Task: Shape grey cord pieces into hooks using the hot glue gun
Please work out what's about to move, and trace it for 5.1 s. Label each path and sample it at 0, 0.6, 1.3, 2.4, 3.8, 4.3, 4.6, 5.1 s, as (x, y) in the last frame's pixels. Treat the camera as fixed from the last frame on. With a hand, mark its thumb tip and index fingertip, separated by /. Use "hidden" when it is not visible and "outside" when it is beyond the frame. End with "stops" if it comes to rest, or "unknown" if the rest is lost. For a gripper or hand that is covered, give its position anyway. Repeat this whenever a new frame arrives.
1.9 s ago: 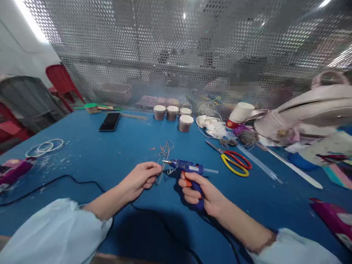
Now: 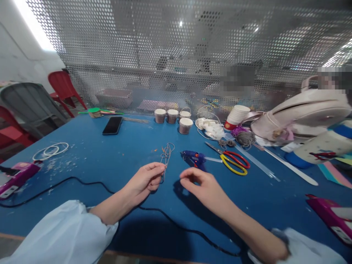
left hand: (167, 167)/(164, 170) (167, 168)/(166, 168) (168, 170)/(163, 172) (166, 168)/(164, 170) (169, 166)/(169, 162) (168, 166)/(169, 162) (169, 166)/(169, 163) (163, 170)/(171, 164)
right hand: (182, 181)/(181, 182) (165, 169)/(166, 170) (166, 171)/(168, 171) (171, 165)/(172, 163) stops

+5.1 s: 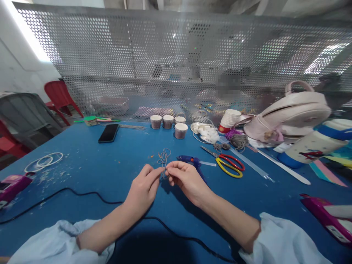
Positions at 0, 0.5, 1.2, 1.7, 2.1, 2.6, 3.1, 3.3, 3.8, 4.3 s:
long grey cord: (164, 164) (164, 164) (164, 164) (163, 164) (163, 164) (163, 164) (162, 165) (162, 165) (162, 167) (165, 190)
left hand: (158, 176)/(167, 170) (155, 178)/(163, 168) (157, 178)/(163, 169) (156, 177)/(159, 172) (156, 176)/(159, 175) (156, 175)/(160, 180) (157, 170)/(156, 173) (157, 168)/(156, 173) (159, 170)/(158, 174) (138, 157)/(139, 157)
right hand: (166, 168)/(167, 169) (166, 172)/(164, 172) (167, 174)/(168, 173) (166, 175)/(169, 174) (164, 176)/(168, 175) (162, 175)/(168, 175) (162, 179)/(163, 176) (161, 181)/(161, 178) (160, 190)/(159, 192) (184, 228)/(171, 220)

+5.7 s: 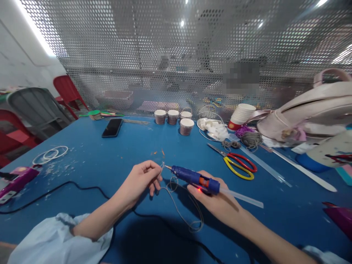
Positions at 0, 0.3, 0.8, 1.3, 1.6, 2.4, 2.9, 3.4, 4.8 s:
blue hot glue gun: (197, 180) (196, 180) (196, 183) (197, 181) (197, 182) (197, 182) (195, 187) (196, 187) (206, 176)
right hand: (188, 184)/(190, 186) (187, 184)/(190, 187) (187, 186)/(191, 190) (187, 185)/(192, 190) (187, 186)/(191, 191) (187, 186)/(192, 191) (186, 189)/(192, 196) (187, 192)/(194, 198) (198, 181)/(196, 193)

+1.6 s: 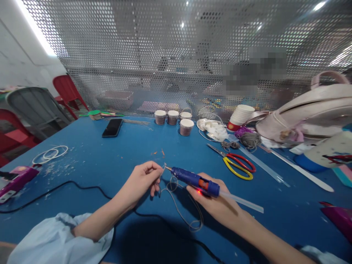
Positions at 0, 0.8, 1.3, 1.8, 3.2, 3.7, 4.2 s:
blue hot glue gun: (197, 182) (197, 182) (195, 186) (196, 187) (206, 175) (201, 162) (202, 163)
right hand: (187, 186)/(191, 191) (187, 186)/(192, 191) (186, 189)/(192, 196) (187, 191)/(194, 197) (198, 181)/(196, 192) (198, 165)/(197, 163) (203, 182)/(206, 187)

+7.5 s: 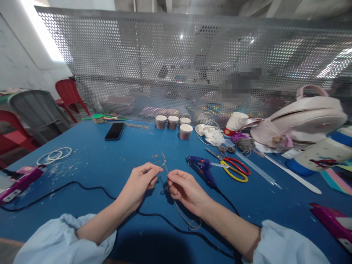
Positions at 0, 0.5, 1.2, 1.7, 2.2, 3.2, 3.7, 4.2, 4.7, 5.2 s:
long grey cord: (176, 203) (176, 203) (176, 203) (176, 204) (177, 205) (177, 205) (177, 205) (177, 206) (179, 209) (169, 186)
right hand: (168, 175)/(171, 179) (167, 175)/(171, 180) (167, 175)/(171, 180) (167, 175)/(170, 179) (166, 176)/(170, 181) (166, 176)/(170, 180) (166, 177)/(170, 182) (165, 177)/(170, 183) (166, 180)/(168, 185) (167, 190)/(170, 194)

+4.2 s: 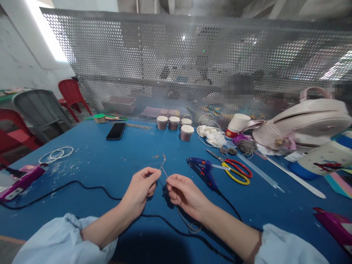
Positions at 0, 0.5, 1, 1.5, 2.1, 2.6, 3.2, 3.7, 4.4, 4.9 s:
blue hot glue gun: (203, 166) (203, 166) (203, 166) (203, 166) (206, 167) (212, 181) (210, 179) (208, 177) (207, 178) (207, 179)
long grey cord: (178, 208) (179, 211) (170, 187) (177, 198) (184, 205) (180, 198) (182, 201) stops
left hand: (163, 170)/(159, 175) (163, 172)/(160, 174) (162, 171)/(157, 174) (162, 172)/(160, 176) (184, 182)/(180, 182) (176, 174)/(173, 173) (179, 174)/(178, 174) stops
right hand: (166, 178)/(171, 184) (167, 181)/(169, 187) (167, 192)/(170, 195) (208, 178)/(211, 178) (201, 171)/(198, 171) (204, 184)/(201, 188) (201, 183)/(206, 192) (200, 181)/(205, 191) (199, 182)/(209, 193) (199, 183)/(212, 196)

